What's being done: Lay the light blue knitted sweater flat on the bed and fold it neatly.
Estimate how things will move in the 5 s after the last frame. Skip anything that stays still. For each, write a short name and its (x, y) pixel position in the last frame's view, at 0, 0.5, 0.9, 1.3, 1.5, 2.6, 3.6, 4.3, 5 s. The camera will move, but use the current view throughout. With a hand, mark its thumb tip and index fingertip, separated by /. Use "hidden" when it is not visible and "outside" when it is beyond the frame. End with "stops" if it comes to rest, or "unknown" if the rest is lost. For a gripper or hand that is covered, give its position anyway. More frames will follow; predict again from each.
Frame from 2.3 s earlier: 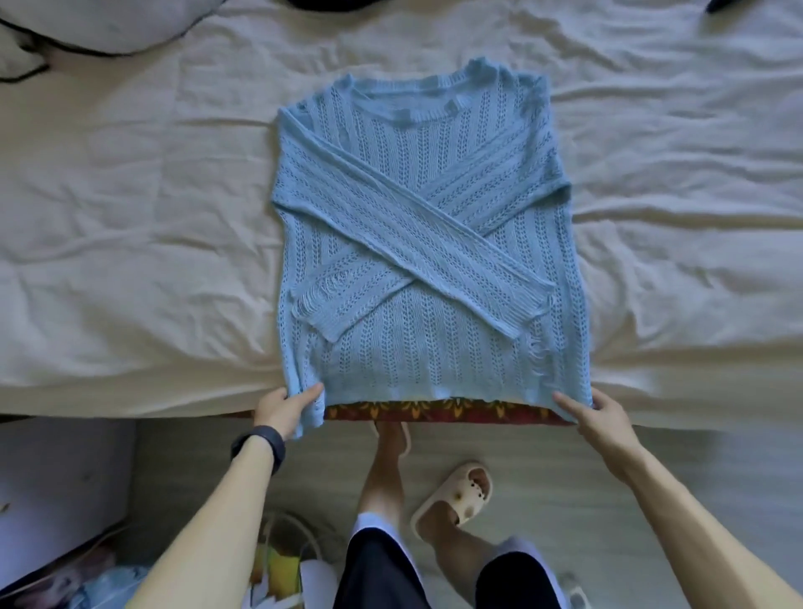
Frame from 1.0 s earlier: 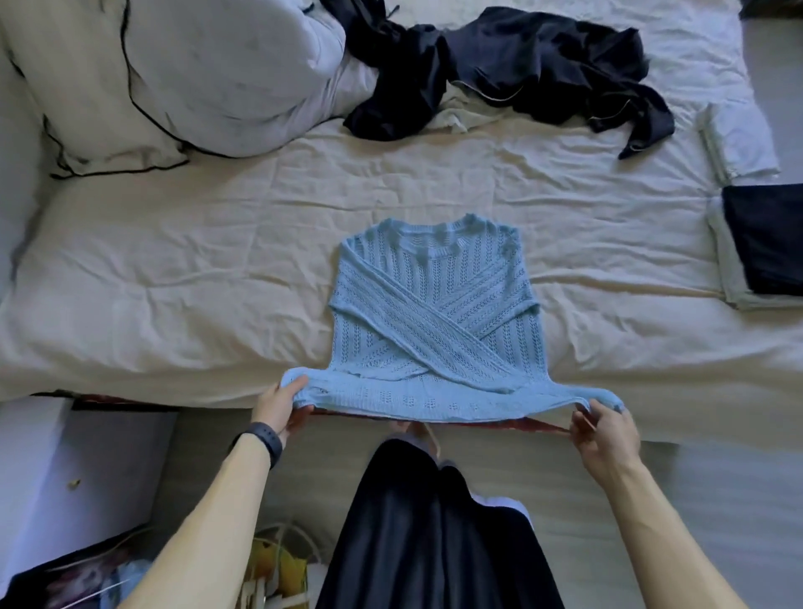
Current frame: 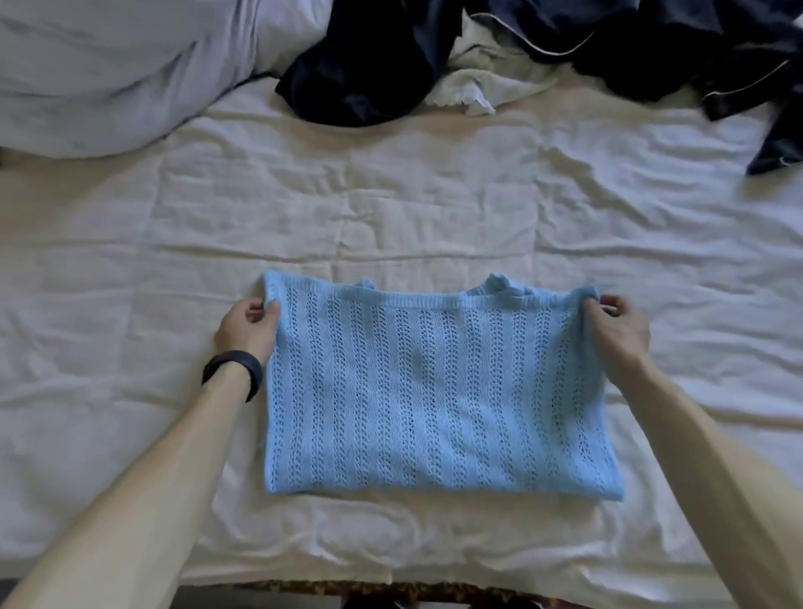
light blue knitted sweater: (437, 389) (437, 368) (432, 366) (430, 368) (432, 369) (443, 409) (432, 413) stops
left hand: (273, 301)/(265, 308) (222, 296)/(219, 306) (288, 382)/(271, 400) (292, 447)/(287, 462) (265, 464)/(254, 466) (371, 313)/(363, 313) (384, 404)/(369, 361) (385, 408)/(367, 361) (628, 542)/(601, 463)
right hand: (588, 295)/(591, 299) (636, 258)/(634, 265) (575, 368)/(592, 374) (581, 444)/(588, 471) (622, 467)/(636, 468) (554, 298)/(553, 296) (466, 455)/(486, 407) (478, 380)/(502, 333) (672, 455)/(656, 406)

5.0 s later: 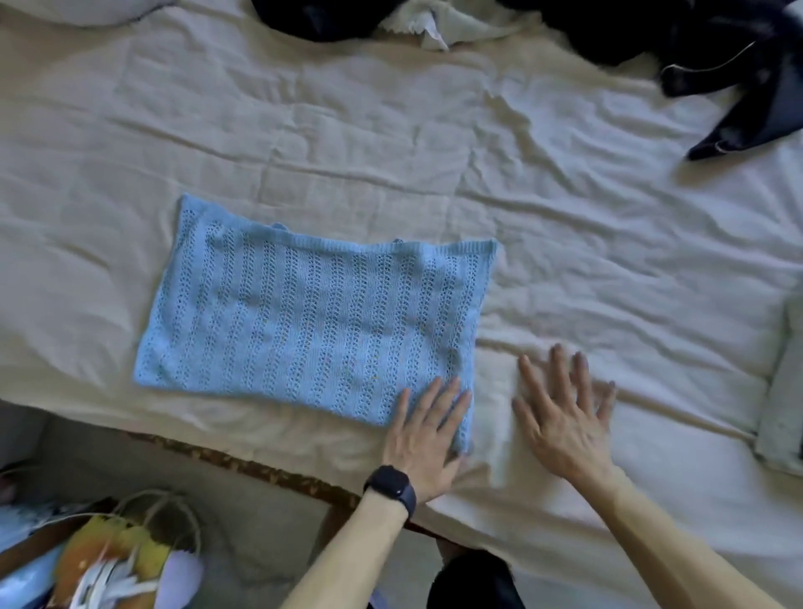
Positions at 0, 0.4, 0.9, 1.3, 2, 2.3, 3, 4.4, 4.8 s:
light blue knitted sweater: (320, 320) (321, 321) (318, 317) (318, 316) (247, 317) (229, 319) (243, 301) (223, 442) (213, 420)
left hand: (458, 469)/(458, 398) (469, 444)/(464, 403) (401, 370)/(401, 365) (420, 404)/(414, 389) (125, 370)/(140, 365) (135, 377)/(145, 376) (164, 329)/(162, 344) (91, 514)/(85, 496) (86, 466)/(94, 438)
right hand: (521, 403)/(528, 361) (524, 404)/(531, 364) (449, 285)/(461, 310) (453, 294)/(462, 294) (191, 220)/(211, 216) (167, 231)/(184, 225) (254, 361)/(278, 373) (239, 551)/(253, 545) (239, 499)/(252, 483)

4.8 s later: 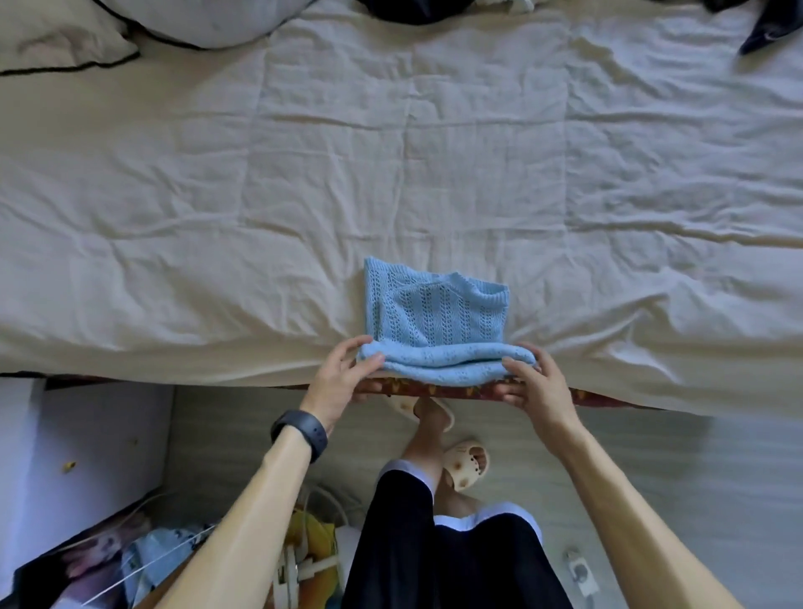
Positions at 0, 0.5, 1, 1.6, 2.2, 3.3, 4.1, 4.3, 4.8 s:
light blue knitted sweater: (439, 326) (436, 317) (437, 322) (491, 313) outside outside outside outside outside
left hand: (383, 359)/(376, 341) (377, 256)/(370, 272) (387, 267)/(374, 275) (441, 266)/(439, 266) outside outside outside outside outside
right hand: (503, 364)/(506, 352) (499, 276)/(503, 295) (495, 281)/(488, 302) (579, 279)/(571, 281) unknown

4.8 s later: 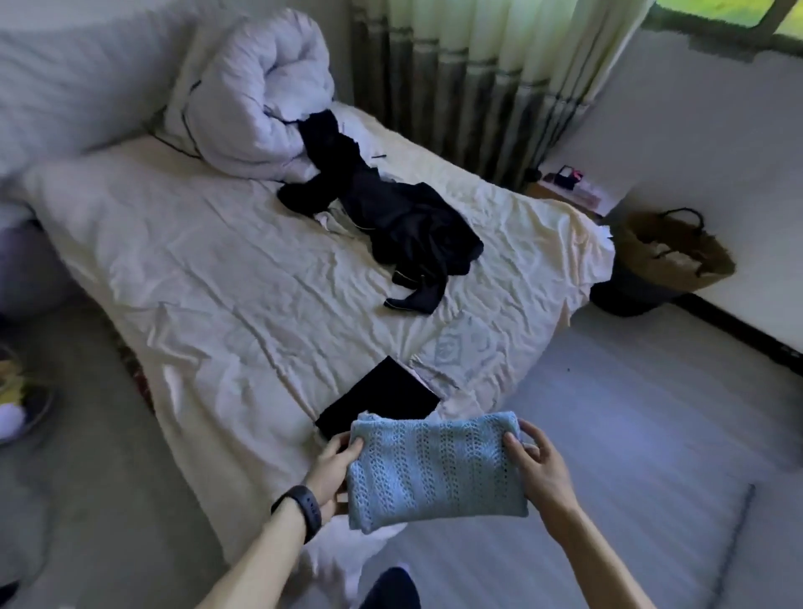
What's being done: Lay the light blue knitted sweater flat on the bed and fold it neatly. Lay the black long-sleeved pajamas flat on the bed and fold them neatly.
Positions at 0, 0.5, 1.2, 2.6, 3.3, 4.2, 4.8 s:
light blue knitted sweater: (437, 470) (394, 420) (381, 411) stops
black pajama shirt with white piping: (420, 236) (420, 236) (420, 236) (420, 236) (420, 236) (417, 229) (304, 212)
left hand: (364, 442)/(366, 438) (329, 434)/(336, 434) (328, 419)/(324, 422) (383, 415)/(362, 404) (375, 307)/(364, 300) (387, 316)/(376, 306) (217, 296)/(214, 286)
right hand: (505, 435)/(508, 422) (421, 359)/(420, 354) (401, 358)/(401, 356) (377, 394)/(371, 382) (417, 279)/(413, 281) (420, 270)/(422, 272) (269, 161)/(278, 171)

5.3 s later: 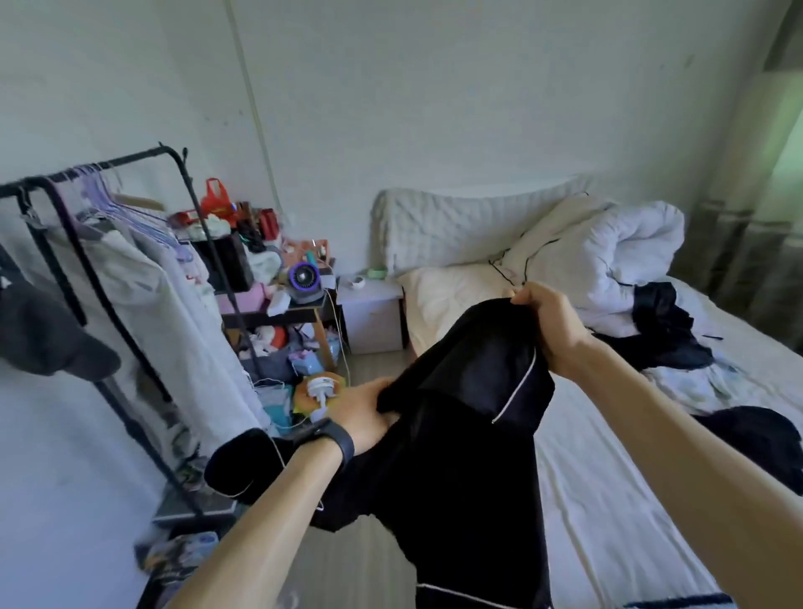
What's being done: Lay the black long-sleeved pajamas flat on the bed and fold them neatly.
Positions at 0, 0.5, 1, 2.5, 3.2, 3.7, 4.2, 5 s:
black pajama shirt with white piping: (452, 458) (375, 406) (396, 311) (508, 292) (517, 306) (525, 306) (536, 307) (575, 278)
left hand: (400, 410)/(403, 399) (302, 321)/(305, 317) (386, 190)/(396, 189) (476, 211)/(477, 206) (527, 210)/(524, 215) (526, 214)/(534, 214) (532, 221)/(535, 221) (563, 164)/(562, 176)
right hand: (513, 302)/(525, 311) (473, 309)/(475, 322) (379, 245)/(387, 218) (543, 190)/(541, 190) (553, 262)/(548, 254) (558, 252)/(557, 250) (562, 248)/(568, 245) (607, 171)/(605, 182)

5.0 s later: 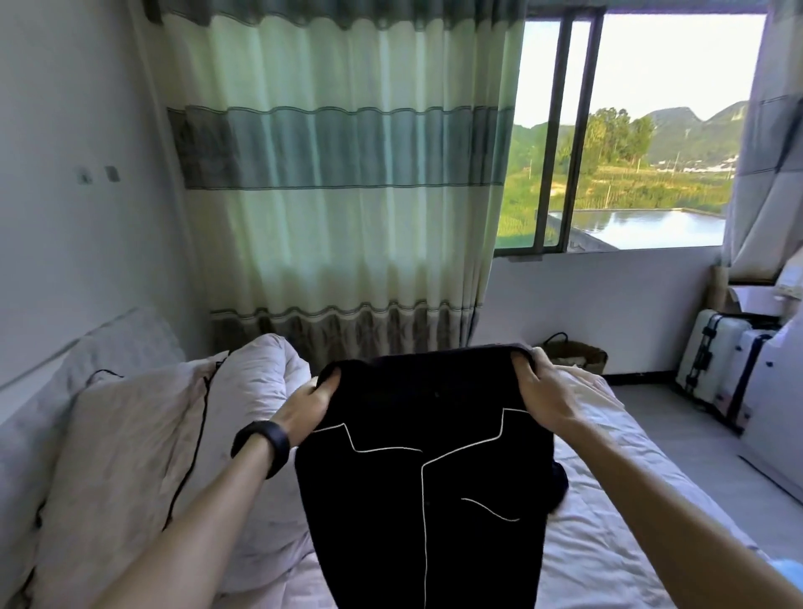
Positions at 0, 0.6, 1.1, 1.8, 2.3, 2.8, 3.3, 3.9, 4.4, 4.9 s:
black pajama shirt with white piping: (427, 502) outside outside outside outside outside outside outside outside outside
left hand: (340, 366)/(347, 386) (299, 467)/(304, 490) (242, 579)/(236, 599) outside (278, 569)/(238, 592) (309, 571)/(302, 561) outside outside outside outside
right hand: (518, 346)/(511, 362) (524, 442)/(506, 419) (564, 547)/(560, 566) outside (476, 510)/(513, 536) (422, 557)/(436, 539) outside outside outside outside

